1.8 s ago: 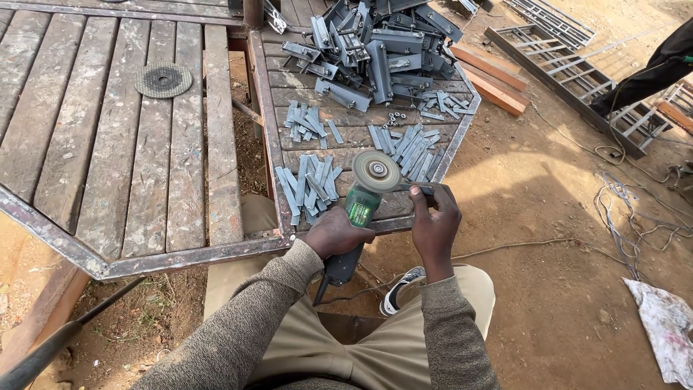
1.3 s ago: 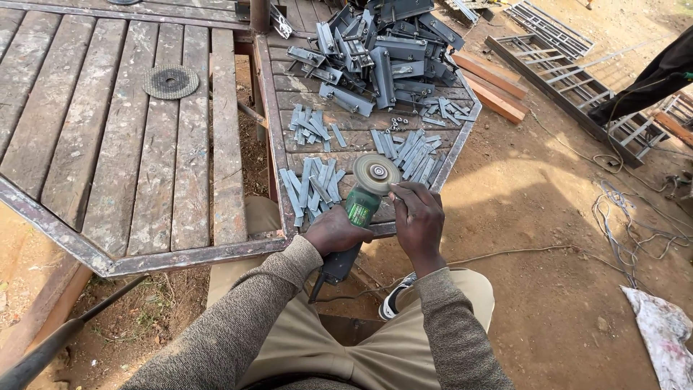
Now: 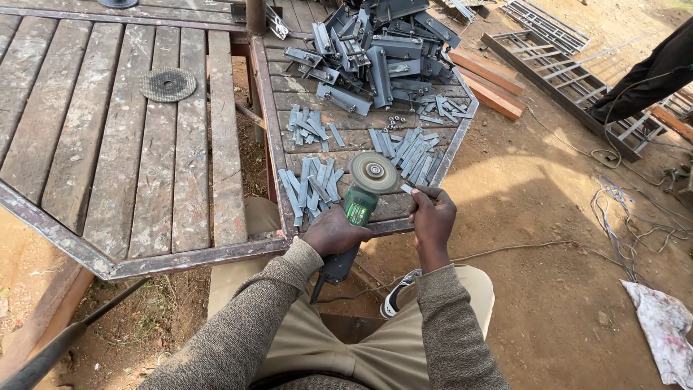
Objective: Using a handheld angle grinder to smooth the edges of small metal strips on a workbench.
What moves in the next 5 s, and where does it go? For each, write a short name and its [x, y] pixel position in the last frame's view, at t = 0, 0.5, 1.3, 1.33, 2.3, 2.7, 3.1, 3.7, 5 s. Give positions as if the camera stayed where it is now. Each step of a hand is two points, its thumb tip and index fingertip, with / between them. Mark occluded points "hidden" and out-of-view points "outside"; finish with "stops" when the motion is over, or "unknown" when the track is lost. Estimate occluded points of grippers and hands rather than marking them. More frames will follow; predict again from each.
small grey metal strip: [415, 194] [404, 188] [402, 190] [402, 191] [409, 191] [415, 189] [403, 192] [410, 191] [405, 176]
right hand: [415, 191]/[416, 189] [401, 183]/[400, 181] [402, 188]/[401, 183] [403, 188]/[401, 183] [405, 186]/[416, 187] [417, 188]/[414, 186] [407, 187]/[409, 188] [417, 188]/[417, 186] [409, 172]/[403, 172]

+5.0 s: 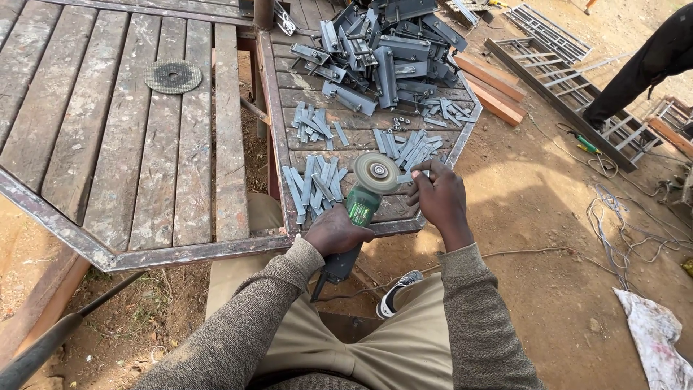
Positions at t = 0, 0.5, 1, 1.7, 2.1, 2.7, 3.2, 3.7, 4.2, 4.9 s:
small grey metal strip: [412, 178] [413, 183] [406, 187] [399, 190] [372, 127] [332, 141] stops
small grey metal strip: hidden hidden hidden hidden hidden hidden hidden hidden [413, 145] [424, 160]
right hand: [416, 173]/[409, 173] [419, 178]/[414, 179] [405, 190]/[403, 186] [392, 185]/[389, 179] [378, 123]/[378, 120] [353, 105]/[343, 103] [382, 147]/[403, 142] [400, 144]/[402, 147] [405, 140]/[409, 141] [428, 158]/[432, 159]

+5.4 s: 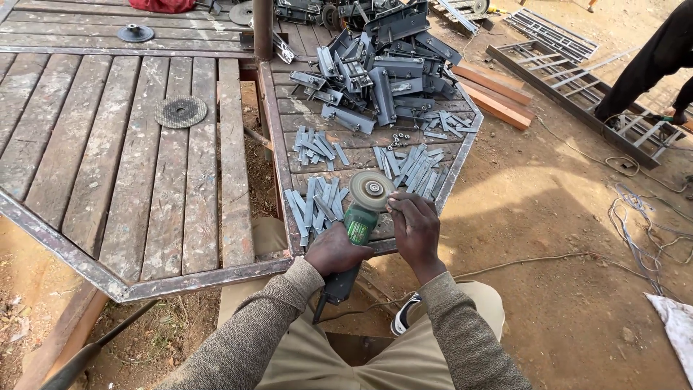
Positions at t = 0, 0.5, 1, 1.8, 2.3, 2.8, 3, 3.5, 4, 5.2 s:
small grey metal strip: [398, 202] [405, 211] [423, 201] [412, 205] [405, 211] [402, 210] [402, 215] [412, 207] [408, 202] [435, 201]
right hand: [388, 204]/[388, 205] [399, 218]/[399, 221] [432, 191]/[433, 198] [420, 206]/[419, 211] [411, 213]/[414, 217] [408, 215]/[411, 217] [408, 219]/[411, 221] [411, 206]/[411, 208] [415, 203]/[414, 204] [434, 212]/[431, 198]

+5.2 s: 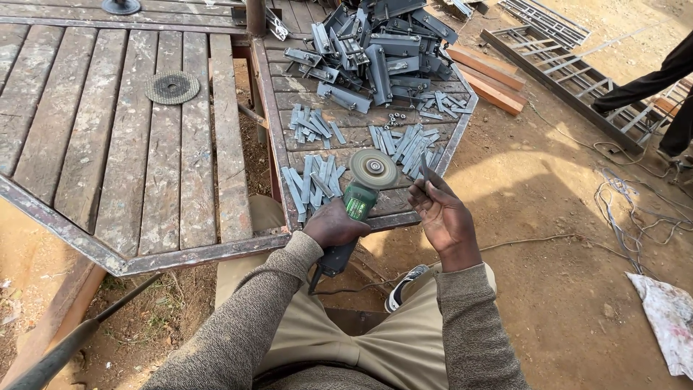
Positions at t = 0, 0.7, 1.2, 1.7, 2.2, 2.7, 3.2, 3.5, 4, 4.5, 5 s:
small grey metal strip: [429, 175] [415, 173] [393, 183] [405, 192] [408, 179] [401, 185] [402, 189] [402, 193] [403, 181] [400, 186] [402, 179]
right hand: [428, 186]/[425, 172] [412, 177]/[415, 176] [387, 183]/[392, 189] [398, 191]/[402, 195] [416, 175]/[420, 181] [408, 186]/[413, 191] [406, 191]/[414, 198] [406, 199]/[413, 206] [408, 182]/[409, 189] [403, 188]/[405, 192] [415, 183]/[415, 177]

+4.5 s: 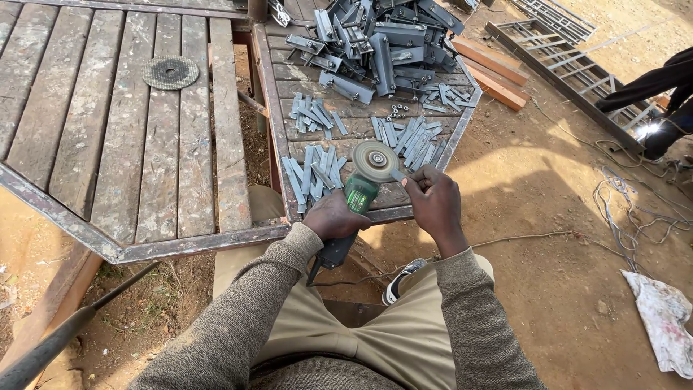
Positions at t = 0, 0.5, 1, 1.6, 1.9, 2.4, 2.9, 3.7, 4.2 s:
right hand: [406, 182]/[408, 185] [418, 176]/[418, 171] [410, 183]/[408, 172] [415, 173]/[405, 172] [422, 176]/[415, 168] [413, 174]/[413, 171] [419, 177]/[417, 175] [406, 186]/[404, 183] [407, 192]/[405, 189]

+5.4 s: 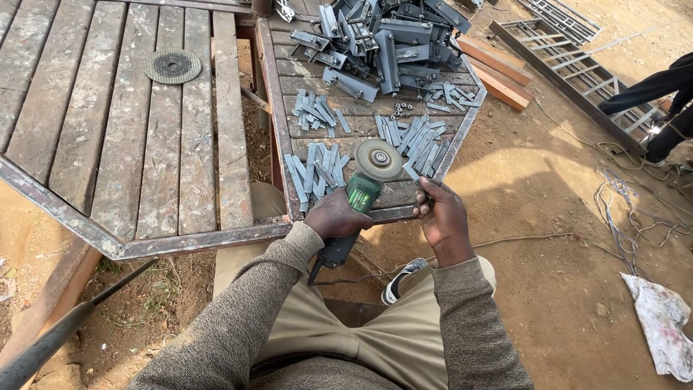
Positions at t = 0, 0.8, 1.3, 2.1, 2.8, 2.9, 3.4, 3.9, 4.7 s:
small grey metal strip: [415, 177] [382, 118] [333, 112] stops
small grey metal strip: hidden hidden hidden [406, 139] [408, 163] [406, 165] [398, 183] [406, 175] [396, 199]
right hand: [424, 179]/[422, 182] [386, 121]/[386, 123] [378, 109]/[381, 110] [407, 136]/[404, 142] [416, 167]/[415, 170] [411, 169]/[412, 172] [406, 185]/[404, 187] [406, 171]/[411, 173] [395, 200]/[398, 204]

